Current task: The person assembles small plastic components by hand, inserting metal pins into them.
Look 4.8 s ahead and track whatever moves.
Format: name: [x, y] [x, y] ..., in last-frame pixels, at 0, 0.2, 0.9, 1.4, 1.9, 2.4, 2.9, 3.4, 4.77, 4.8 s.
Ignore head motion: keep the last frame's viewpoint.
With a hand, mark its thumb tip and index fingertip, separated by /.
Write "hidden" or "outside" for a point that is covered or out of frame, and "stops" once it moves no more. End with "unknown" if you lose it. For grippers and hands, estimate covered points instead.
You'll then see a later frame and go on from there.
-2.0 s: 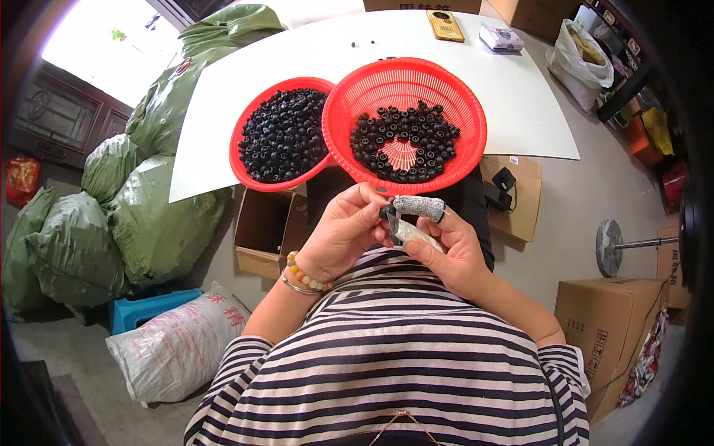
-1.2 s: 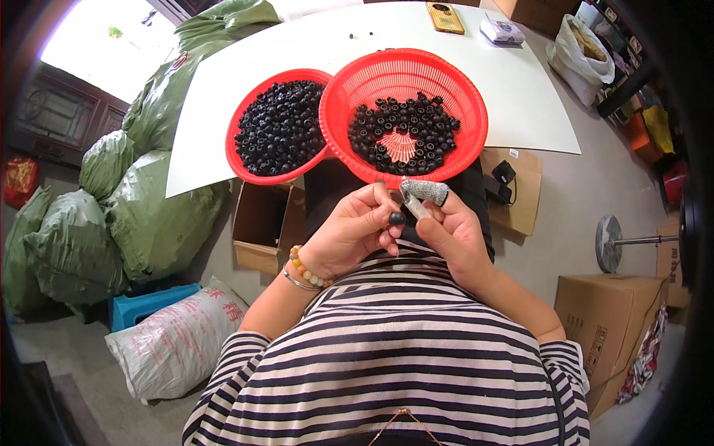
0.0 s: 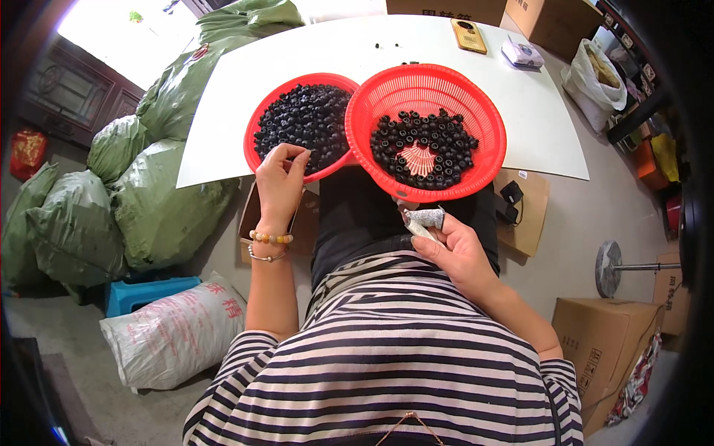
small knife with white wrapped handle: [421, 231] [415, 233] [410, 242] [409, 237] [424, 216] [447, 215] [429, 232] [430, 230] [429, 225] [431, 223]
small black plastic cap: hidden hidden hidden hidden hidden [424, 224] [405, 200] [412, 203] [411, 211] [412, 210]
left hand: [305, 154]/[302, 153] [313, 141]/[309, 143] [406, 165]/[401, 161] [400, 165]/[406, 161] [409, 166]/[406, 166] [416, 215]/[423, 225] [391, 191]/[406, 200] [399, 197]/[408, 203] [403, 207]/[414, 210] [403, 206]/[415, 210]
right hand: [418, 240]/[409, 214] [413, 241]/[404, 220] [408, 252]/[396, 234] [407, 246]/[396, 227] [444, 217]/[428, 203] [437, 228]/[434, 196] [431, 240]/[423, 209] [430, 239]/[422, 209] [435, 235]/[424, 209] [435, 234]/[424, 209]

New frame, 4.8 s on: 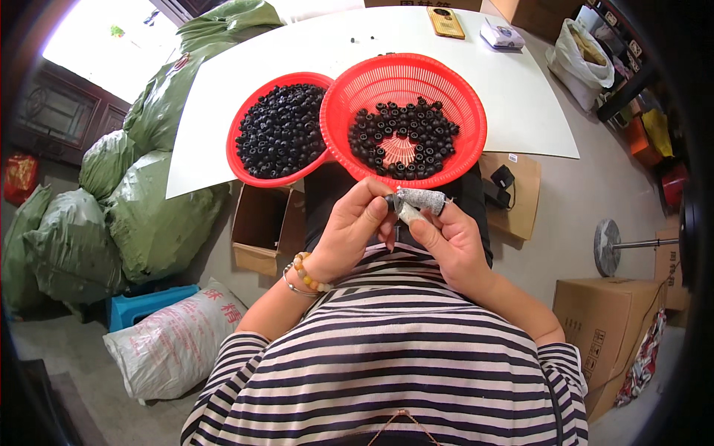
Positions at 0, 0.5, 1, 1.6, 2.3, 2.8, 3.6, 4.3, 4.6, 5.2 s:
small knife with white wrapped handle: [411, 214] [411, 219] [409, 221] [409, 220] [419, 202] [413, 209] [405, 217] [400, 214] [392, 235] [390, 230]
small black plastic cap: [392, 202] [389, 197] [390, 199] [392, 201] [396, 211] [391, 207] [386, 208] [369, 193] hidden hidden
right hand: [416, 225]/[403, 200] [413, 229]/[404, 194] [415, 230]/[401, 200] [415, 230]/[404, 198] [436, 215]/[414, 190] [431, 224]/[409, 199] [415, 226]/[399, 201] [404, 225]/[393, 203] [391, 245]/[379, 227] [389, 240]/[378, 224]

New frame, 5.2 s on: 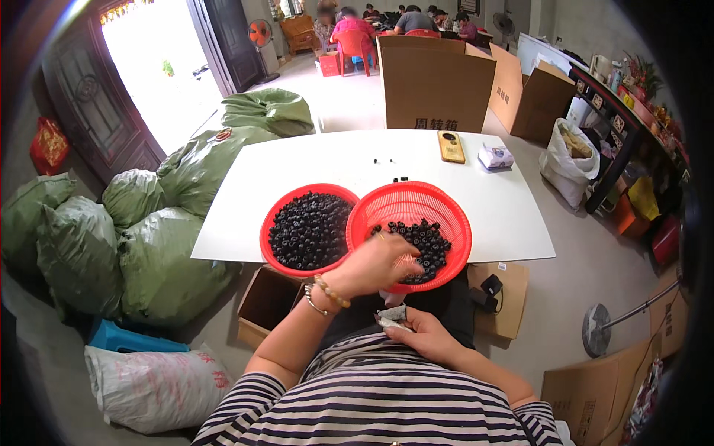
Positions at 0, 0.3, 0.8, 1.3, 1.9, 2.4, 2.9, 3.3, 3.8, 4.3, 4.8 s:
small knife with white wrapped handle: [389, 323] [390, 323] [393, 323] [392, 323] [394, 322] [405, 308] [410, 308] [408, 316] stops
small black plastic cap: hidden hidden hidden hidden hidden [378, 287] [384, 294] [393, 298] stops
left hand: [415, 271]/[414, 253] [417, 302]/[413, 272] [419, 301]/[409, 280] [406, 295]/[412, 278] [396, 261]/[405, 260] [363, 272]/[381, 283] [378, 288]/[396, 291] [383, 293]/[399, 292] [385, 295]/[395, 294] stops
right hand: [388, 331]/[380, 318] [390, 329]/[384, 320] [392, 329]/[384, 320] [391, 329]/[383, 319] [392, 328]/[384, 314] [405, 316]/[399, 299] [413, 315]/[407, 296] [407, 323]/[402, 305] stops

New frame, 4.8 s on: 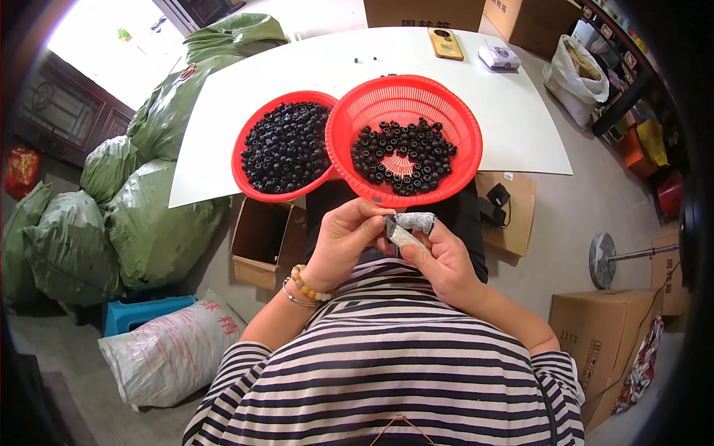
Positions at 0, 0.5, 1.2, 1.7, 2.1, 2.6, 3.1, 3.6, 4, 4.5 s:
left hand: [381, 219]/[390, 214] [373, 213]/[385, 213] [376, 213]/[379, 219] [375, 212]/[378, 219] [374, 214]/[377, 219] [374, 215]/[382, 219] [372, 217]/[374, 220] [377, 218]/[378, 218] stops

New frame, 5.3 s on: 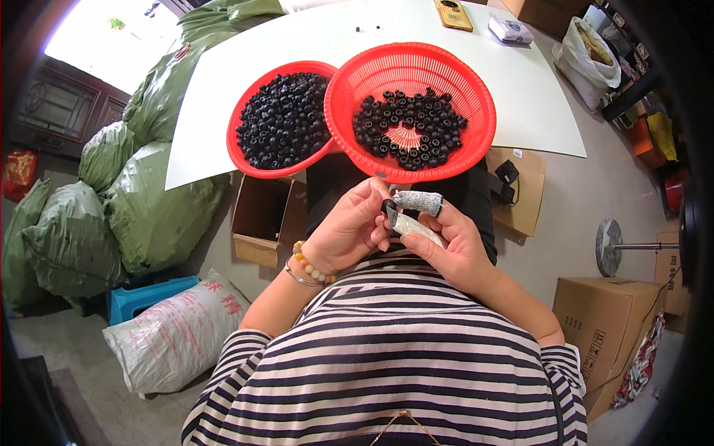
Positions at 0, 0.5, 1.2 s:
small knife with white wrapped handle: [412, 226] [412, 224] [398, 232]
left hand: [370, 188]/[384, 197] [373, 190]/[384, 203] [271, 110]/[269, 111]
right hand: [410, 239]/[402, 209] [413, 234]/[401, 208] [398, 241]/[387, 224]

